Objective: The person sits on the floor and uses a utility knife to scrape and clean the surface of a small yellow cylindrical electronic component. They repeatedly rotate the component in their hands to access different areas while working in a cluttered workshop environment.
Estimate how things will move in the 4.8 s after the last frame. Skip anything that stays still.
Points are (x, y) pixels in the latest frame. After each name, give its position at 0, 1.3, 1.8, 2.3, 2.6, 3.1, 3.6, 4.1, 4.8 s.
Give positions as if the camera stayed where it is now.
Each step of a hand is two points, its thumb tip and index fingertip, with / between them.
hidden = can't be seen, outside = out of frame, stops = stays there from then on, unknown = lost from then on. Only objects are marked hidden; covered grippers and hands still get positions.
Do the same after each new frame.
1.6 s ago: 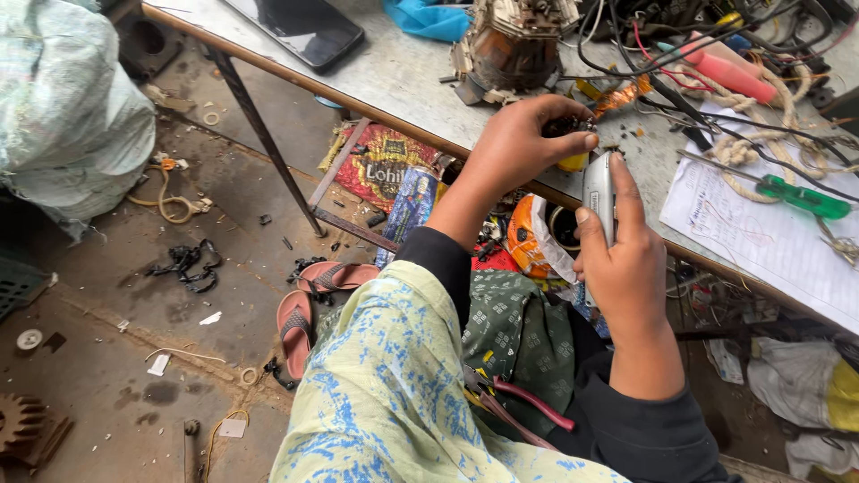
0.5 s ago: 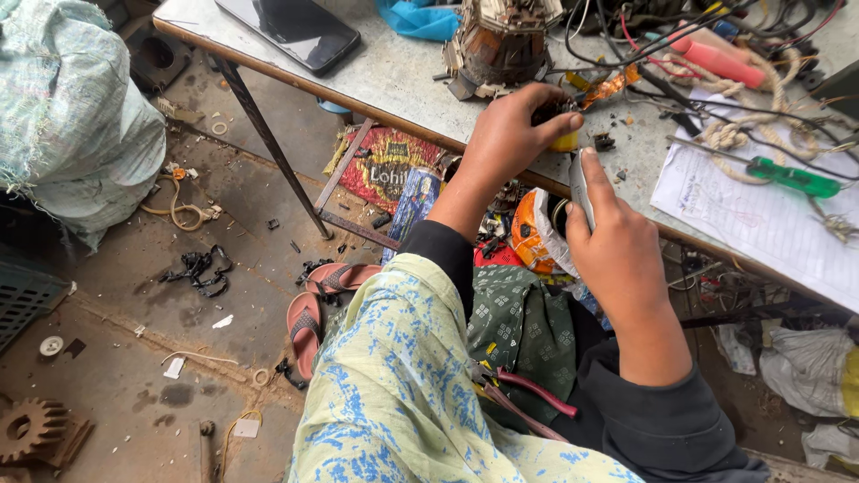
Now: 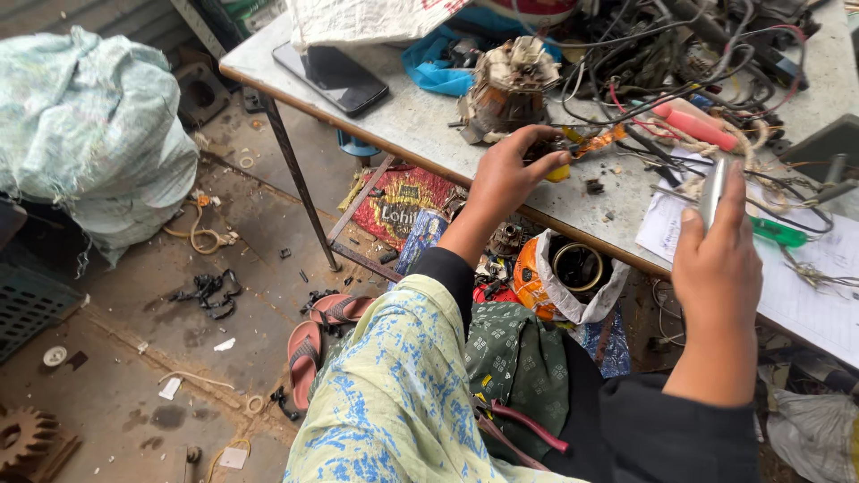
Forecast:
silver utility knife: (713, 196) (765, 318) stops
small yellow electronic component: (552, 160) (472, 395) (464, 429) (500, 447) (528, 462) (453, 462) (435, 469) (441, 476) (439, 468)
left hand: (568, 159)/(553, 134) (478, 415)/(469, 365) (464, 448)/(453, 388) outside/(508, 431) outside/(557, 454) outside/(447, 431) outside/(437, 446) outside/(446, 456) outside/(443, 452)
right hand: (681, 219)/(735, 171) (500, 408)/(495, 385) (502, 461)/(494, 427) (530, 466)/(528, 433) (561, 468)/(562, 441) (487, 478)/(478, 449) (468, 476)/(465, 460) (470, 470)/(471, 458) (467, 476)/(466, 459)

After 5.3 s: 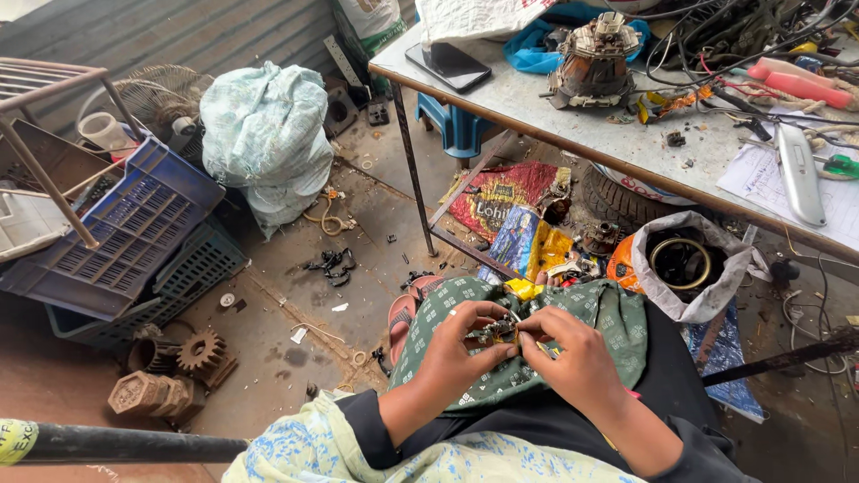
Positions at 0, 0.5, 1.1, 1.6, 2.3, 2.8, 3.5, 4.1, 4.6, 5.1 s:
right hand: (527, 339)/(525, 327) (527, 349)/(536, 342) (530, 341)/(534, 334) (530, 348)/(539, 341) (524, 339)/(521, 325) (526, 342)/(529, 335) (528, 341)/(526, 328) stops

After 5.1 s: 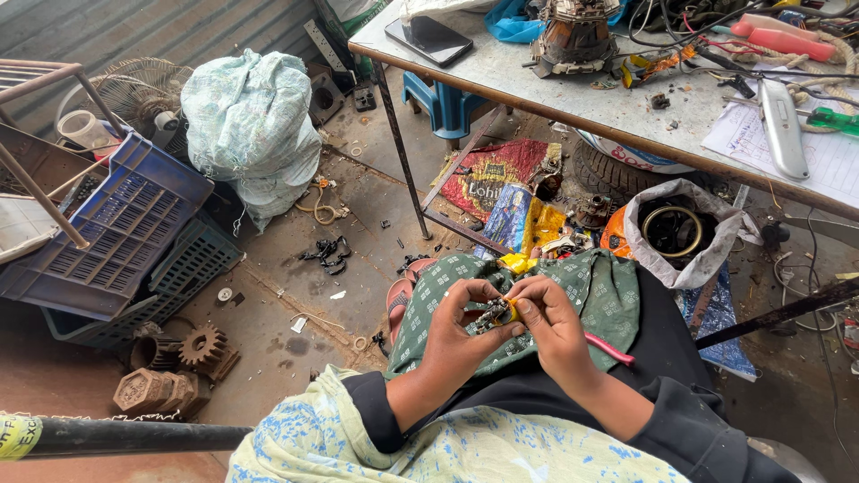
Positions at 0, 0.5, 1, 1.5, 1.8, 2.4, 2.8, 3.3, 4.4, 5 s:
small yellow electronic component: (495, 314) (498, 305) (501, 300) (503, 314) (503, 320) (512, 320) (507, 320) (500, 321) stops
left hand: (520, 329)/(497, 298) (515, 325)/(501, 287) (504, 317)/(502, 282) (514, 337)/(512, 301) (515, 340)/(515, 310) (509, 325)/(522, 298) (512, 334)/(512, 307) (517, 350)/(512, 304) (512, 339)/(516, 318) (496, 329)/(503, 313)
right hand: (523, 303)/(516, 303) (528, 297)/(521, 297) (523, 320)/(527, 307) (518, 336)/(523, 325) (523, 342)/(536, 343) (534, 333)/(533, 346) (509, 352)/(533, 339) (519, 349)/(527, 343) (516, 348)/(526, 346) (550, 334)/(552, 328)

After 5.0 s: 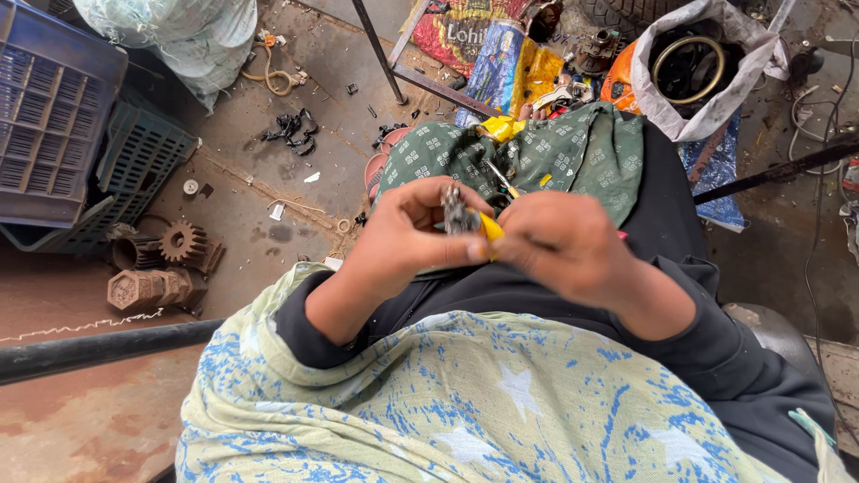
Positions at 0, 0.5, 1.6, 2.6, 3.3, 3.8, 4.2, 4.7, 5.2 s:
small yellow electronic component: (466, 220) (465, 220) (472, 206) (458, 211) (459, 221) (470, 195) (464, 192) (471, 203) (469, 114)
left hand: (465, 231)/(474, 207) (457, 188)/(479, 200) (485, 237)/(477, 193) (480, 237)/(456, 200) (474, 251)/(450, 205) (465, 204)/(460, 178) (471, 202)/(468, 197) (471, 210)/(478, 184) (474, 120)/(472, 94)
right hand: (534, 238)/(537, 226) (482, 244)/(473, 218) (482, 233)/(498, 221) (485, 233)/(484, 219) (496, 231)/(490, 231) (477, 223)/(486, 213) (478, 210)/(478, 238) (528, 173)/(527, 201) outside

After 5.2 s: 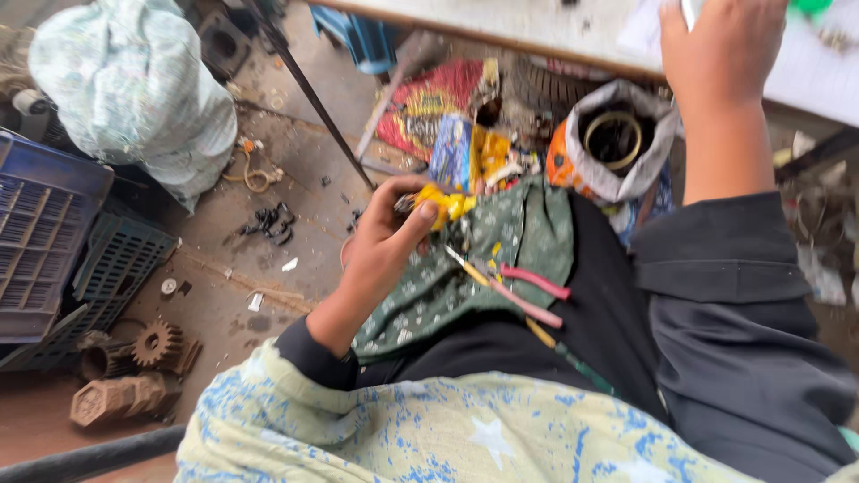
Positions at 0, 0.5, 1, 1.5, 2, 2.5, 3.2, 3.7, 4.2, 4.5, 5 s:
silver utility knife: (691, 12) outside (552, 88) (530, 69) (518, 68) (520, 67) (515, 60) (517, 57) (509, 59) (505, 65) (503, 63)
small yellow electronic component: (425, 205) outside (516, 26) hidden hidden hidden hidden hidden hidden hidden hidden
left hand: (429, 210)/(428, 189) outside outside outside outside outside outside outside outside outside outside
right hand: (663, 20)/outside outside (552, 131)/(557, 72) (537, 117)/(540, 46) (522, 118)/(531, 41) (530, 124)/(540, 53) (519, 107)/(528, 31) (522, 103)/(529, 25) (514, 103)/(519, 26) (511, 104)/(514, 26) (510, 103)/(511, 24)

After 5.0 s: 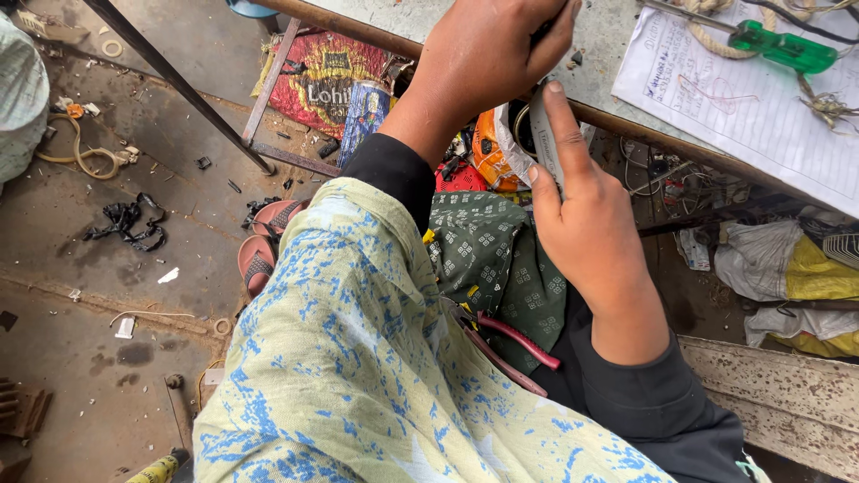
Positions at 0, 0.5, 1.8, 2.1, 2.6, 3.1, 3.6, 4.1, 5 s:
silver utility knife: (545, 138) (543, 139) (712, 96) (695, 55) (817, 187) stops
small yellow electronic component: hidden hidden (548, 39) (527, 78) (598, 340) outside (512, 439) (493, 430) (379, 409)
left hand: (571, 17)/(563, 12) (570, 13)/(556, 14) outside (542, 10)/(533, 39) (624, 376)/(601, 308) outside (522, 465)/(514, 419) (503, 455)/(501, 425) (376, 433)/(372, 363)
right hand: (533, 172)/(555, 87) (528, 169)/(552, 88) (699, 153)/(729, 103) (689, 93)/(713, 40) (646, 349)/(647, 331) (681, 469)/(699, 458) (559, 432)/(548, 419) (519, 416)/(510, 406) (532, 349)/(544, 343)

